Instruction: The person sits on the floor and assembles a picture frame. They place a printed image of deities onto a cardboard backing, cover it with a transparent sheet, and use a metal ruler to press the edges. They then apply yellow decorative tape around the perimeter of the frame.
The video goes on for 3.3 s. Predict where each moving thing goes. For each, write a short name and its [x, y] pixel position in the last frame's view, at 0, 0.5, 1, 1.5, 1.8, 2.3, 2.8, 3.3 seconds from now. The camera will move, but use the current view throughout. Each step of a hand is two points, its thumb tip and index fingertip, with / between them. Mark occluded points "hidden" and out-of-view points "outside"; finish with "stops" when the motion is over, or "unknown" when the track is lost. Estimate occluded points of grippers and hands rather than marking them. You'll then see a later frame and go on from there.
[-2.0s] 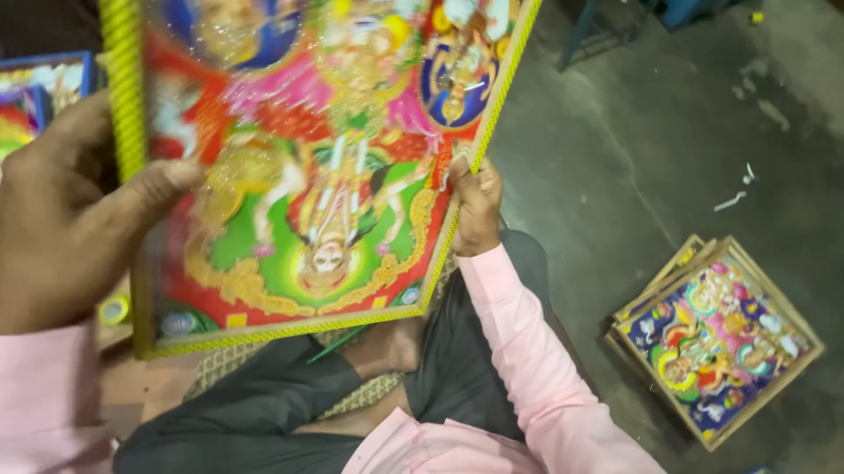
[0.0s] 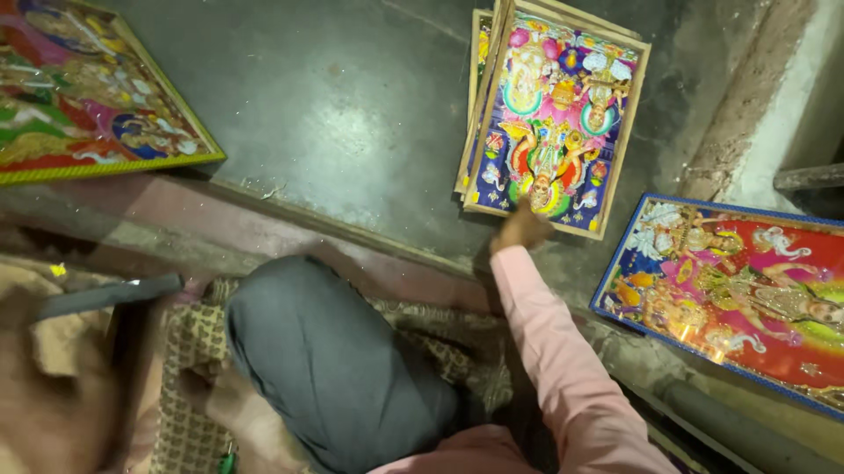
wooden frame with blue deity print: [558, 121] [576, 88] outside outside outside outside outside outside
left hand: [91, 349]/[46, 338] outside outside outside outside outside outside outside
right hand: [526, 194]/[537, 206] [588, 122]/[595, 124] [276, 262]/[235, 195] outside [141, 364]/[77, 374] [80, 394]/[37, 408] [108, 422]/[73, 435] outside

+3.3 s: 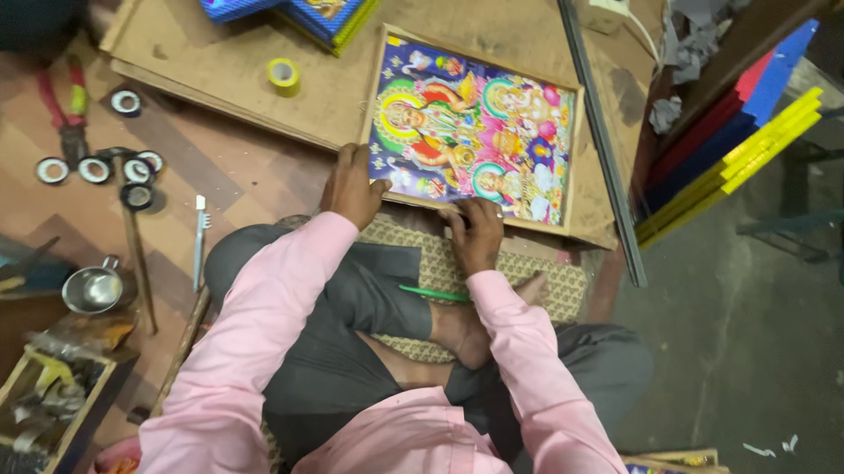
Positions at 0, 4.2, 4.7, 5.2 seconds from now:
left hand: [384, 184]/[368, 154] outside unknown
right hand: [448, 211]/[459, 202] [463, 213]/[479, 204] [456, 215]/[474, 202] [459, 243]/[428, 222]

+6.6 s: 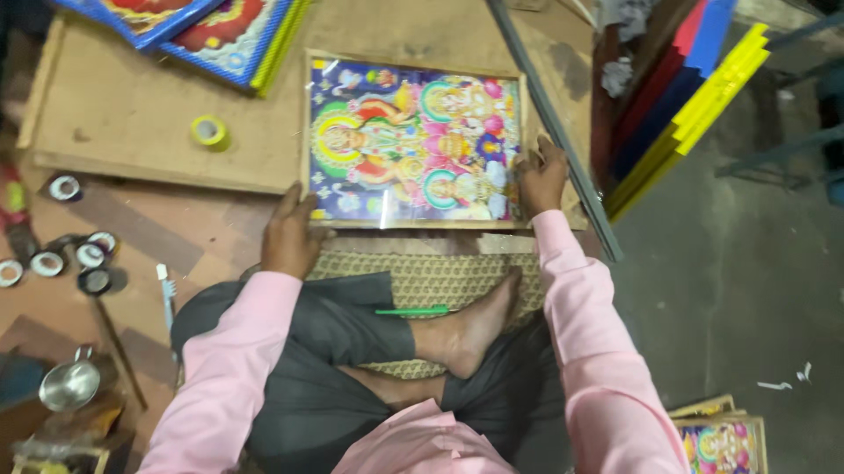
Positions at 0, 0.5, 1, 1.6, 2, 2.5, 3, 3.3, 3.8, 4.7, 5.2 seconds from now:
long dark metal ruler: [551, 121] [551, 121] [551, 121] [551, 121] [551, 121] [551, 121] [551, 121] [551, 121] [551, 121] [569, 147] [582, 167]
left hand: [330, 234]/[315, 197] [318, 234]/[305, 196] [316, 233]/[300, 195] [317, 233]/[299, 195] [320, 231]/[302, 192] [316, 231]/[303, 193] [315, 230]/[299, 196] [314, 229]/[300, 195] [308, 231]/[293, 196] [297, 227]/[287, 193] [299, 226]/[282, 191]
right hand: [518, 152]/[539, 128] [509, 236]/[525, 217] [506, 235]/[522, 216] [504, 234]/[520, 216] [508, 231]/[521, 214] [508, 231]/[523, 214] [506, 232]/[520, 214] [506, 232]/[520, 214] [500, 233]/[517, 215] [582, 242]/[604, 225] [566, 244]/[582, 223]

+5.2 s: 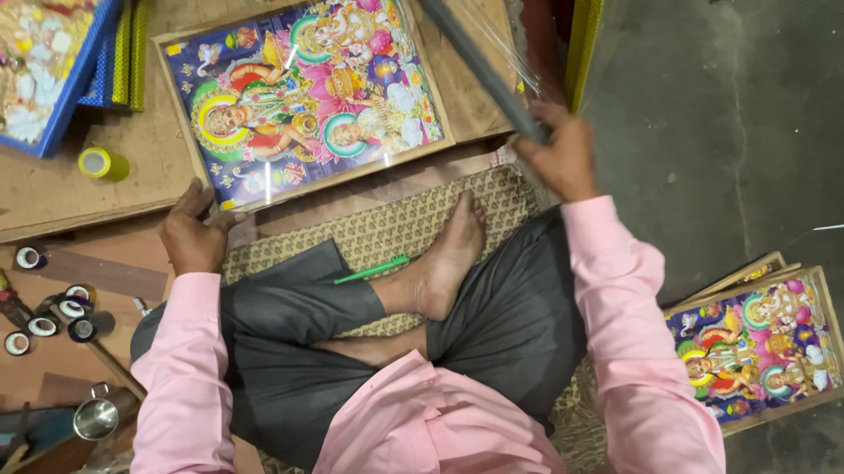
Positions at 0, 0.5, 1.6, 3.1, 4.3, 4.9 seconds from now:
long dark metal ruler: [468, 46] [411, 81] [411, 72] [412, 82] [428, 122] [442, 140]
left hand: [242, 218]/[211, 189] [239, 214]/[211, 185] [249, 211]/[221, 183] [424, 121]/[398, 50] [418, 125]/[393, 35] [417, 127]/[396, 34]
right hand: [512, 144]/[524, 113] [461, 164]/[466, 140] [456, 140]/[453, 131] [430, 178]/[443, 155] [443, 212]/[456, 182] [428, 221]/[430, 204]

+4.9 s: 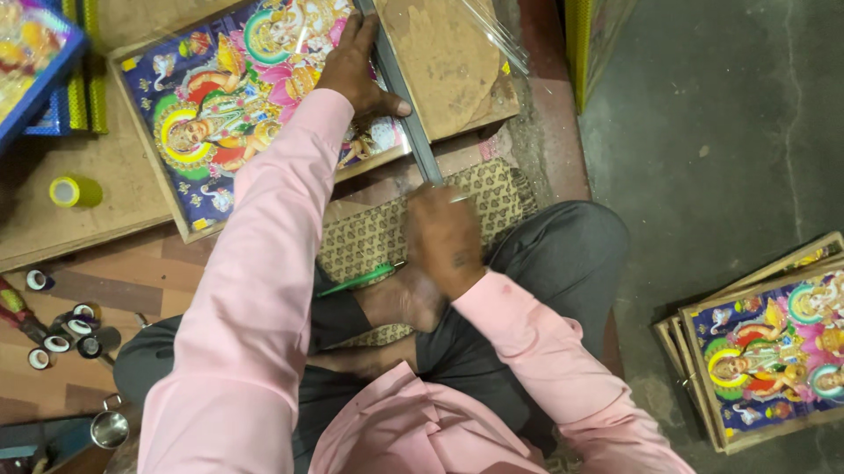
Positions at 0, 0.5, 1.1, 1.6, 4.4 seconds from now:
green-handled cutter: [357, 279] [347, 285] [434, 156] [521, 138] outside
left hand: [400, 117]/[368, 13] [398, 118]/[367, 13] [402, 116]/[369, 11] [410, 118]/[373, 11] [419, 127]/[384, 17]
right hand: [411, 225]/[411, 206] [377, 269]/[372, 270] [445, 215]/[445, 199] [493, 138]/[483, 126] [395, 3]/[407, 10]

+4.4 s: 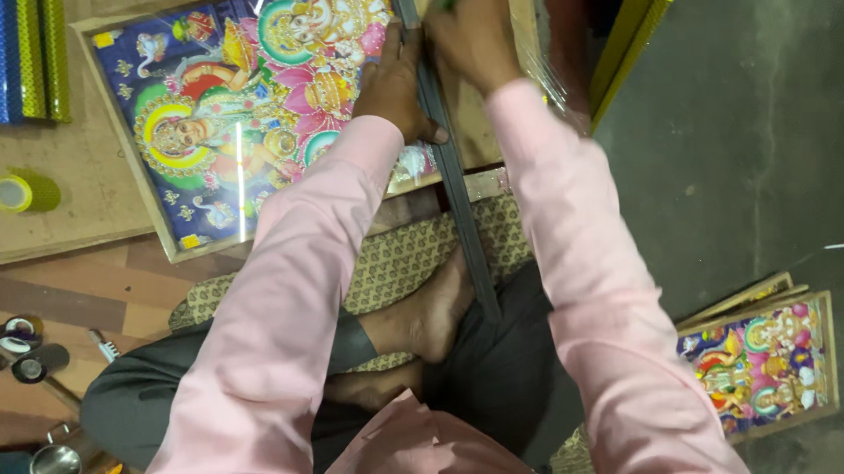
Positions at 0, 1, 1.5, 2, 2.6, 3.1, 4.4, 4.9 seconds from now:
wooden frame with blue deity print: [257, 112] [257, 112] [257, 112] [247, 133] [243, 144] [253, 126] [231, 138] [222, 192]
transparent sheet: [257, 116] [257, 116] [257, 116] [248, 136] [244, 147] [253, 129] [233, 142] [223, 195]
long dark metal ruler: [448, 158] [426, 57] [487, 10] [498, 89] [498, 89] [489, 43] [472, 58] [472, 58]
green-handled cutter: [442, 5] [464, 203] [500, 127] [468, 179] [464, 197] [518, 113] [451, 172] [434, 251]
left hand: [438, 144]/[413, 23] [386, 168]/[353, 92] [233, 236]/[174, 205] [179, 234]/[145, 210] [179, 237]/[141, 208] [195, 234]/[138, 204] [161, 220]/[63, 235] [305, 246]/[283, 224]
right hand: [430, 11]/[440, 20] [459, 215]/[476, 175] [491, 144]/[507, 123] [439, 198]/[438, 197] [439, 196]/[438, 201] [483, 125]/[485, 125] [423, 187]/[426, 183] [419, 249]/[416, 240]

